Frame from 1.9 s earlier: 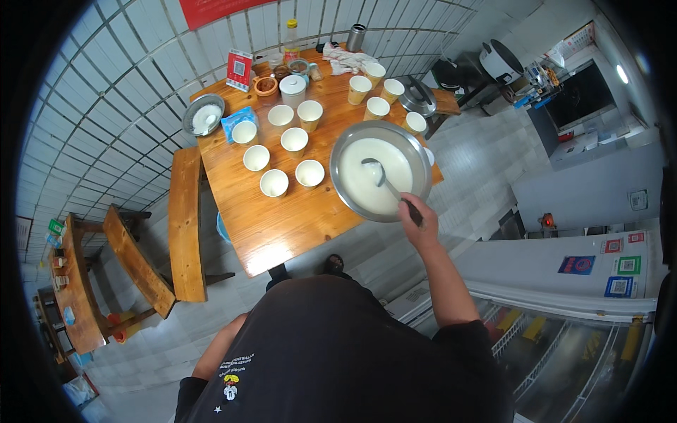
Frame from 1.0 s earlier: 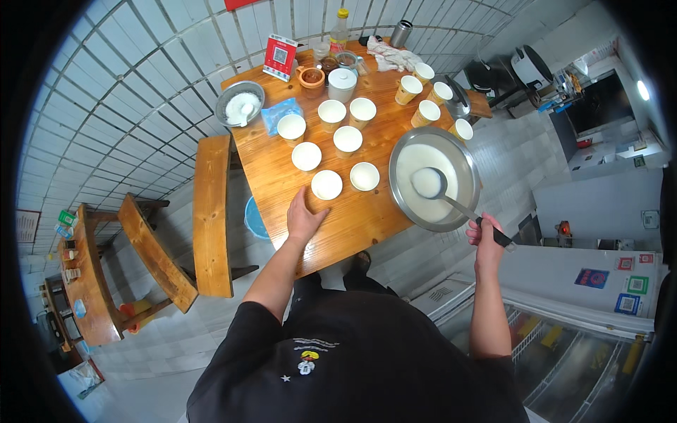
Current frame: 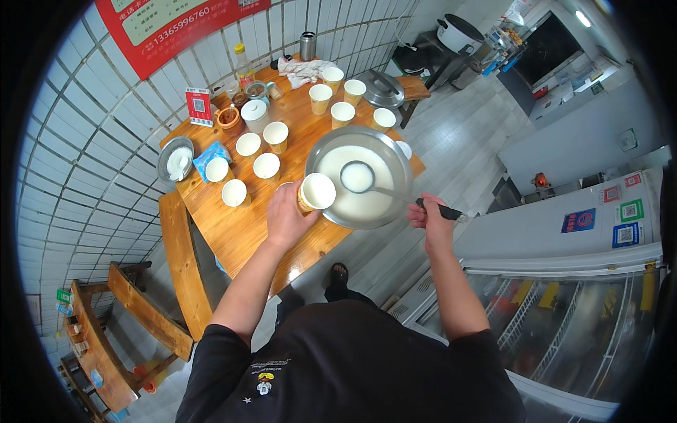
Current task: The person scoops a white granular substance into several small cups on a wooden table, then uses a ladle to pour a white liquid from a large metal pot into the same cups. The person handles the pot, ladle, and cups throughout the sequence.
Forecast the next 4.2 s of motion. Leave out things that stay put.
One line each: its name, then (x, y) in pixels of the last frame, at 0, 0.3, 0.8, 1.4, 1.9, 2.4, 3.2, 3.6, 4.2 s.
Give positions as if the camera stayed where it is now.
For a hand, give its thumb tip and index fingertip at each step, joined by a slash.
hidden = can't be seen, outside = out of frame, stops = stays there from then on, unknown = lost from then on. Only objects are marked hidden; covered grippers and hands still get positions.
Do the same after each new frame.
metal ladle with black handle: (391, 194) (419, 175) (406, 181) (393, 192) (408, 195) (425, 173) (406, 189) (388, 194) (411, 190)
yellow paper cup: (315, 194) (340, 174) (353, 167) (335, 175) (337, 179) (352, 172) (351, 171) (337, 176) (335, 176)
left hand: (315, 210)/(301, 181) (339, 193)/(324, 165) (354, 187)/(336, 163) (337, 193)/(320, 168) (338, 197)/(323, 171) (353, 189)/(338, 165) (355, 188)/(337, 165) (342, 194)/(324, 169) (340, 194)/(322, 170)
right hand: (428, 199)/(422, 195) (461, 185)/(452, 178) (433, 215)/(431, 203) (402, 218)/(400, 209) (437, 200)/(432, 198) (469, 185)/(461, 180) (428, 237)/(426, 228) (399, 223)/(397, 213) (444, 200)/(439, 196)

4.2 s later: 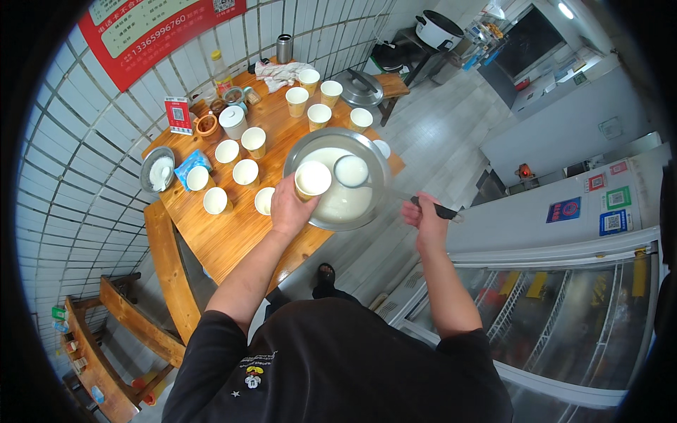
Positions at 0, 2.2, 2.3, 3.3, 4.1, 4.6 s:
metal ladle with black handle: (389, 189) (373, 201) (374, 200) (347, 195) (379, 177) (371, 193)
yellow paper cup: (312, 180) (295, 191) (295, 191) (291, 195) (242, 237) (232, 238)
left hand: (319, 196)/(300, 174) (304, 205)/(286, 183) (304, 205)/(286, 183) (307, 205)/(286, 183) (266, 243)/(244, 227) (256, 244)/(237, 232)
right hand: (423, 197)/(418, 193) (399, 209)/(395, 204) (403, 208)/(399, 203) (386, 237)/(383, 224) (415, 210)/(414, 197) (403, 209)/(402, 201)

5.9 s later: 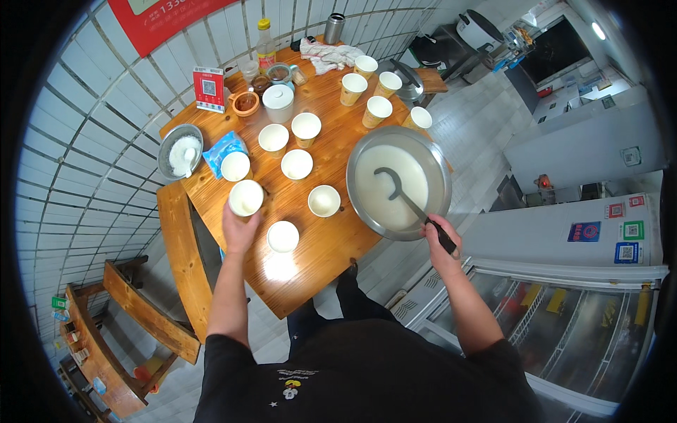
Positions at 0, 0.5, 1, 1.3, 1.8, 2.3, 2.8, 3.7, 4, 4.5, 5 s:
metal ladle with black handle: (409, 202) (428, 206) (468, 194) (465, 198) (456, 209) (433, 207) (425, 210) (454, 199) (448, 203) (452, 200) (420, 214)
yellow paper cup: (245, 199) (342, 211) (385, 191) (389, 188) (383, 187) (365, 194) stops
left hand: (259, 211)/(239, 194) (336, 229)/(321, 196) (375, 209)/(362, 179) (382, 206)/(367, 178) (380, 206)/(362, 179) (365, 211)/(347, 178) (364, 215)/(344, 181) (370, 211)/(353, 179) stops
right hand: (430, 226)/(429, 216) (464, 214)/(457, 209) (508, 206)/(497, 198) (501, 212)/(492, 202) (474, 257)/(476, 247) (441, 235)/(442, 225) (456, 217)/(450, 212) (500, 215)/(489, 204) (484, 235)/(479, 221) (463, 243)/(467, 234) (440, 228)/(437, 220)

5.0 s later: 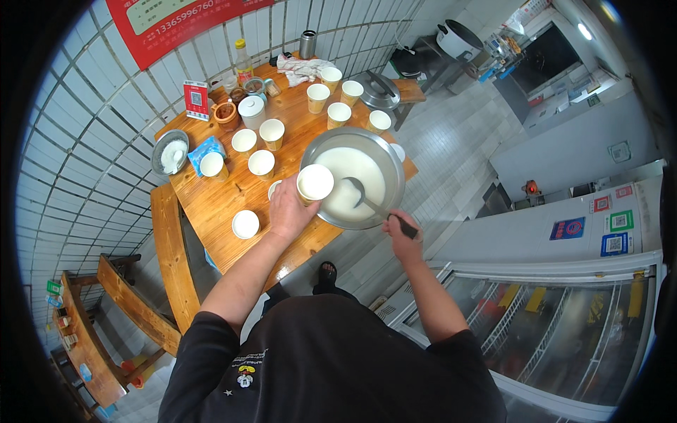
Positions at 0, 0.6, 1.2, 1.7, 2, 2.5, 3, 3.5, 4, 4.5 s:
metal ladle with black handle: (372, 206) (405, 189) (380, 185) (375, 189) (380, 186) (391, 189) (382, 202) (373, 206) (374, 203) (369, 207)
yellow paper cup: (314, 184) (316, 184) (315, 187) (314, 185) (310, 187) (238, 193) (223, 203) stops
yellow paper cup: (213, 166) (213, 166) (213, 166) (213, 166) (213, 166) (213, 166) (213, 166) (213, 166) (212, 165) (190, 179)
left hand: (318, 201)/(303, 175) (320, 201)/(304, 174) (322, 200)/(304, 173) (322, 199)/(305, 175) (320, 201)/(302, 177) (258, 207)/(235, 185) (240, 213)/(222, 196) (242, 222)/(224, 198) (233, 180)/(217, 165) (208, 194)/(193, 174)
right hand: (391, 219)/(390, 212) (445, 200)/(438, 194) (427, 204)/(421, 194) (410, 228)/(408, 212) (427, 219)/(423, 205) (434, 208)/(430, 201) (418, 213)/(416, 208) (408, 218)/(407, 213) (391, 227)/(396, 218) (395, 217)/(395, 214)

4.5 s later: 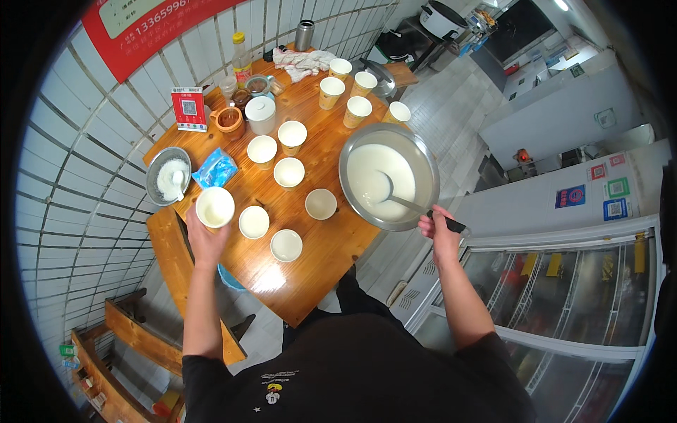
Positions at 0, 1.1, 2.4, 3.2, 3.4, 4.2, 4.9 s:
metal ladle with black handle: (407, 204) (416, 193) (457, 181) (451, 196) (452, 192) (417, 201) (452, 184)
yellow paper cup: (215, 208) (436, 297) (403, 191) (394, 188) (391, 191) stops
left hand: (229, 218)/(206, 198) (384, 321)/(397, 270) (385, 201)/(361, 169) (382, 196)/(353, 169) (381, 199)/(352, 172) (373, 207)/(346, 177) (376, 204)/(348, 175)
right hand: (436, 211)/(433, 207) (437, 198)/(432, 194) (489, 187)/(480, 181) (472, 232)/(474, 220) (471, 230)/(473, 221) (445, 201)/(439, 198) (499, 193)/(487, 186)

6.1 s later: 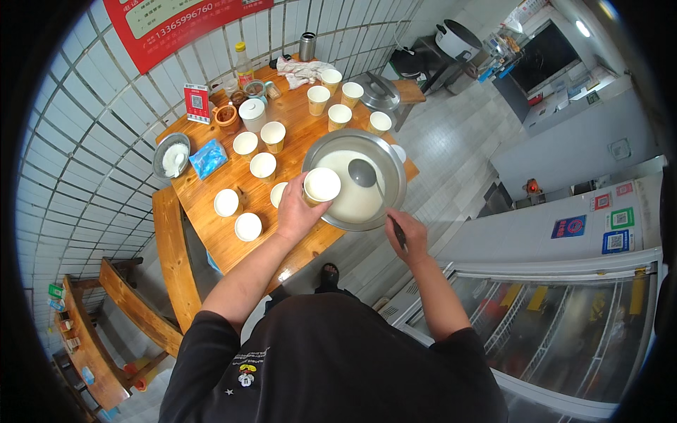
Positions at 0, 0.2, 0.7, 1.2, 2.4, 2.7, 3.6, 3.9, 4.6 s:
metal ladle with black handle: (380, 195) (376, 201) (399, 196) (397, 188) (384, 195) (376, 205) (390, 191) (367, 200) (393, 183)
yellow paper cup: (320, 187) (319, 187) (320, 188) (321, 188) (318, 191) (316, 192) (317, 193) (316, 192) (227, 191)
right hand: (390, 221)/(389, 212) (387, 222)/(387, 213) (434, 205)/(429, 200) (448, 204)/(440, 195) (401, 227)/(402, 216) (389, 229)/(389, 219) (438, 219)/(433, 206) (405, 250)/(403, 234) (433, 215)/(431, 205)

